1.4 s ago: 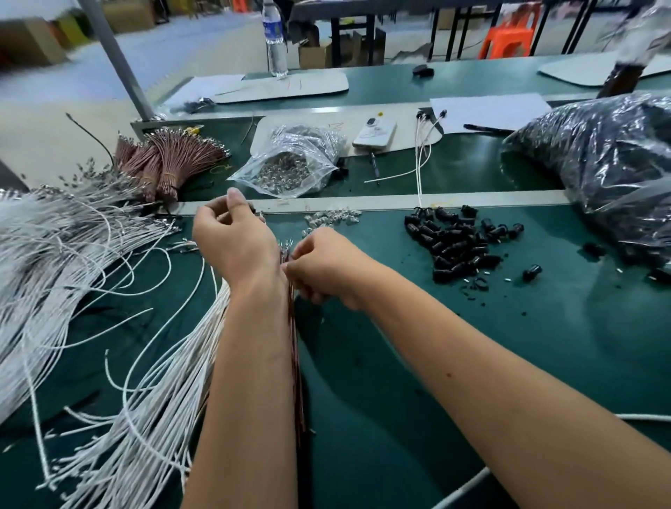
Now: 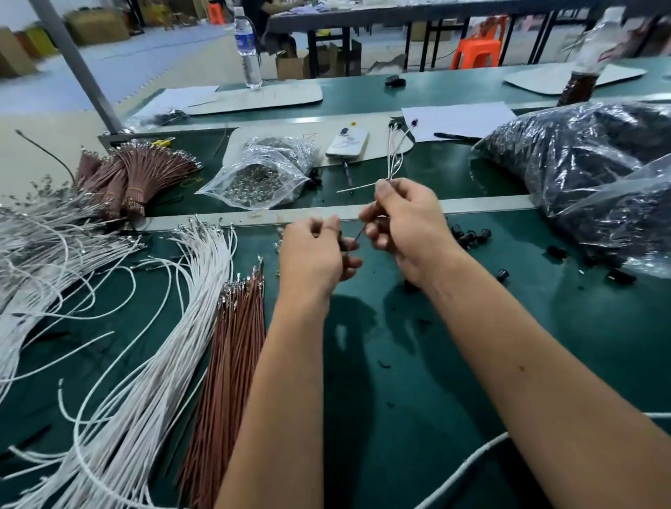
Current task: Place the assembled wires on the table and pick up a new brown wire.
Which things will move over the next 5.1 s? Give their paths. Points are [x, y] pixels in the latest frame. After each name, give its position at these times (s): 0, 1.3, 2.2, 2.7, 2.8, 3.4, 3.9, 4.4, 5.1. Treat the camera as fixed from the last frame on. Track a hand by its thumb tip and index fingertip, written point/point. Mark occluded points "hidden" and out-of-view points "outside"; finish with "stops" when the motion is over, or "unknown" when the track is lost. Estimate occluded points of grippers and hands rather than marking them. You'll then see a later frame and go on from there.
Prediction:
brown wire: [360, 233] [490, 220] [508, 221] [493, 225] [481, 226] [417, 248] [386, 224] [400, 245] [420, 292]
black connector: [342, 245] [396, 246] [407, 245] [418, 251] [419, 255] [418, 244] [398, 228] [402, 229] [405, 231]
left hand: [329, 216]/[336, 228] [395, 261]/[393, 244] [411, 250]/[406, 243] [419, 263]/[412, 253] [422, 266]/[414, 256] [422, 251]/[399, 240] [408, 236]/[390, 230] [414, 237]/[404, 233] [406, 237]/[411, 229]
right hand: [377, 185]/[376, 198] [448, 232]/[460, 226] [443, 235]/[453, 232] [440, 232]/[438, 238] [447, 225]/[437, 239] [427, 233]/[414, 229] [407, 262]/[409, 271] [400, 258]/[398, 266] [408, 259]/[408, 267]

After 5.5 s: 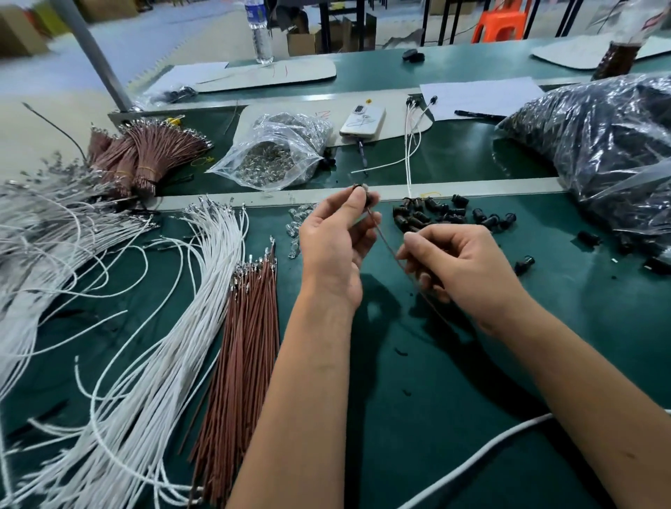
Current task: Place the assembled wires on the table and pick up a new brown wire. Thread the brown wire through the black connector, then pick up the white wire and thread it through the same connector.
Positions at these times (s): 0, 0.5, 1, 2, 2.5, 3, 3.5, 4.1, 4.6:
brown wire: [404, 268] hidden hidden [388, 298] [404, 305] [396, 308] [383, 301] [372, 307] [384, 300]
black connector: [362, 196] hidden hidden [399, 226] [419, 237] [426, 242] [433, 246] [437, 241] [441, 243]
white wire: hidden hidden [229, 201] [491, 192] [498, 193] [495, 194] [494, 197] stops
left hand: [364, 197]/[366, 191] [204, 250]/[206, 246] [229, 228]/[223, 225] [394, 227]/[404, 223] [412, 242]/[426, 234] [424, 248]/[432, 239] [429, 248]/[437, 244] stops
right hand: [405, 237]/[403, 261] [228, 235]/[241, 240] [228, 174]/[232, 184] [472, 204]/[463, 193] [476, 200]/[477, 190] [470, 199]/[476, 193] [462, 210]/[467, 206] [459, 216]/[467, 216] [458, 215]/[468, 215]

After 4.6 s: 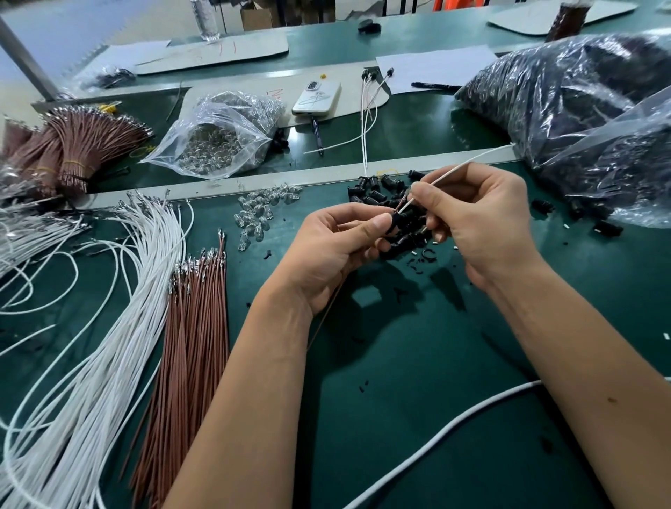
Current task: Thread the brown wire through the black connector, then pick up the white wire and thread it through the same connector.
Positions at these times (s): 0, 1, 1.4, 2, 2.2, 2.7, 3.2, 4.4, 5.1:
brown wire: [341, 285] [328, 304] [360, 287] [385, 290] [384, 290] [351, 288] [362, 282] [356, 261] [370, 303]
black connector: [396, 220] [393, 216] [405, 225] [375, 208] [375, 207] [363, 196] [365, 197] [350, 195] [367, 218]
white wire: [451, 171] [454, 175] [442, 167] [385, 138] [385, 140] [366, 226] [368, 233] [377, 335] [386, 339]
left hand: [387, 224]/[393, 218] [386, 217]/[388, 217] [398, 231]/[395, 223] [375, 213]/[371, 200] [374, 212]/[370, 199] [357, 199]/[362, 187] [361, 201]/[363, 190] [349, 198]/[348, 186] [366, 202]/[362, 203]
right hand: [412, 189]/[422, 189] [417, 181]/[419, 208] [415, 177]/[412, 213] [376, 222]/[384, 232] [373, 227]/[379, 239] [359, 249]/[364, 268] [368, 218]/[374, 236] [365, 320]/[381, 328] [351, 256]/[382, 266]

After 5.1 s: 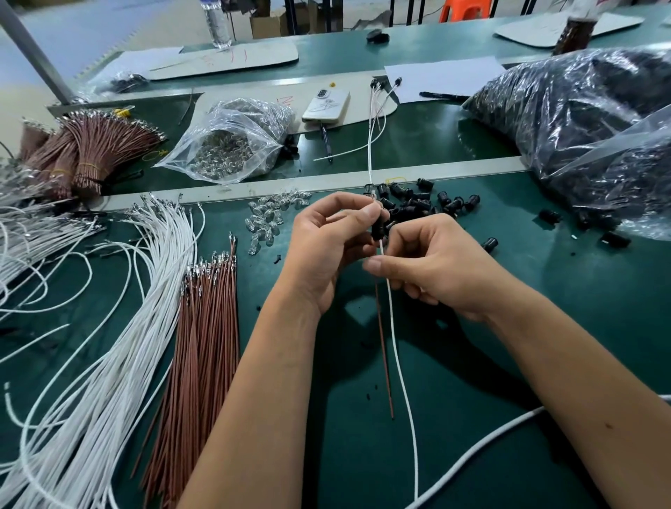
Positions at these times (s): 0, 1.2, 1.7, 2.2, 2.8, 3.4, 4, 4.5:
brown wire: [380, 310] [379, 304] [393, 305] [387, 301] [387, 301] [388, 308] [381, 304] [379, 284]
black connector: [377, 226] [377, 223] [375, 221] [387, 222] [392, 221] [387, 228] [379, 220] [390, 204]
left hand: [377, 211]/[373, 211] [372, 209]/[368, 210] [377, 206]/[360, 206] [389, 220]/[384, 206] [399, 219]/[387, 212] [386, 209]/[384, 212] [375, 203]/[375, 206] [376, 206]/[383, 195]
right hand: [361, 264]/[392, 273] [376, 252]/[371, 267] [376, 254]/[384, 268] [376, 254]/[390, 265] [376, 262]/[393, 265] [377, 270]/[393, 273] [380, 255]/[392, 263] [384, 240]/[395, 245]

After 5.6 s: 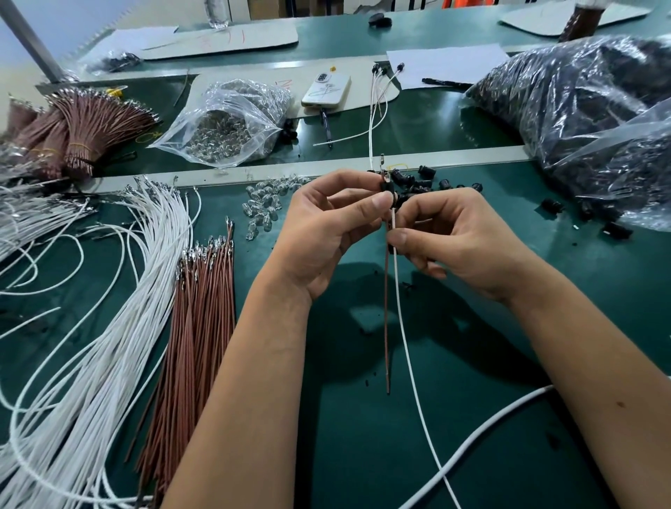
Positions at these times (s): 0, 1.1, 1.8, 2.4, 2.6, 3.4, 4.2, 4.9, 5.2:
brown wire: [386, 278] [387, 268] [390, 272] [406, 280] [398, 279] [392, 274] [392, 276] [388, 277] [382, 273]
left hand: [386, 205]/[384, 190] [388, 211]/[383, 188] [398, 225]/[381, 196] [368, 183]/[383, 193] [379, 191]/[387, 192] [388, 215]/[388, 196] [388, 214]/[386, 197] [393, 217]/[388, 193] [398, 217]/[391, 191]
right hand: [387, 238]/[400, 245] [389, 213]/[395, 217] [390, 214]/[396, 207] [397, 210]/[407, 230] [392, 215]/[398, 230] [385, 212]/[395, 218] [386, 210]/[390, 214] [384, 211]/[398, 212] [384, 217]/[402, 221]

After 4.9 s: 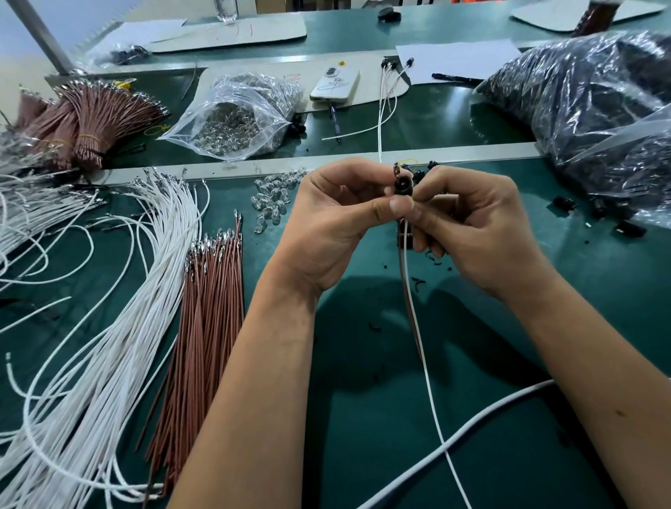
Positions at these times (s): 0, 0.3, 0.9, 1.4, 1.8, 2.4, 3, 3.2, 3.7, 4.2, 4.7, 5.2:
brown wire: [402, 271] [395, 267] [395, 272] [397, 276] [407, 272] [403, 265] [420, 253] [422, 255] [422, 258] [429, 260] [427, 262] [425, 256]
white wire: [419, 336] [420, 336] [414, 335] [420, 333] [408, 331] [411, 337] [414, 347] [413, 348] [408, 351] [411, 355] stops
left hand: [408, 211]/[405, 185] [414, 211]/[408, 185] [393, 180]/[408, 185] [398, 186]/[392, 189] [411, 205]/[379, 179] [414, 217]/[397, 190] [415, 219]/[403, 190] [415, 218]/[403, 190] [415, 220]/[403, 192] [414, 223]/[403, 192] [414, 224]/[407, 186] [416, 225]/[410, 185]
right hand: [398, 205]/[413, 206] [397, 211]/[415, 216] [400, 217]/[410, 238] [406, 223]/[413, 236] [407, 203]/[403, 210] [407, 205]/[403, 197] [413, 202]/[407, 201] [409, 204]/[409, 204] [404, 206]/[406, 207] [399, 209]/[408, 211] [411, 202]/[404, 203] [415, 203]/[410, 206]

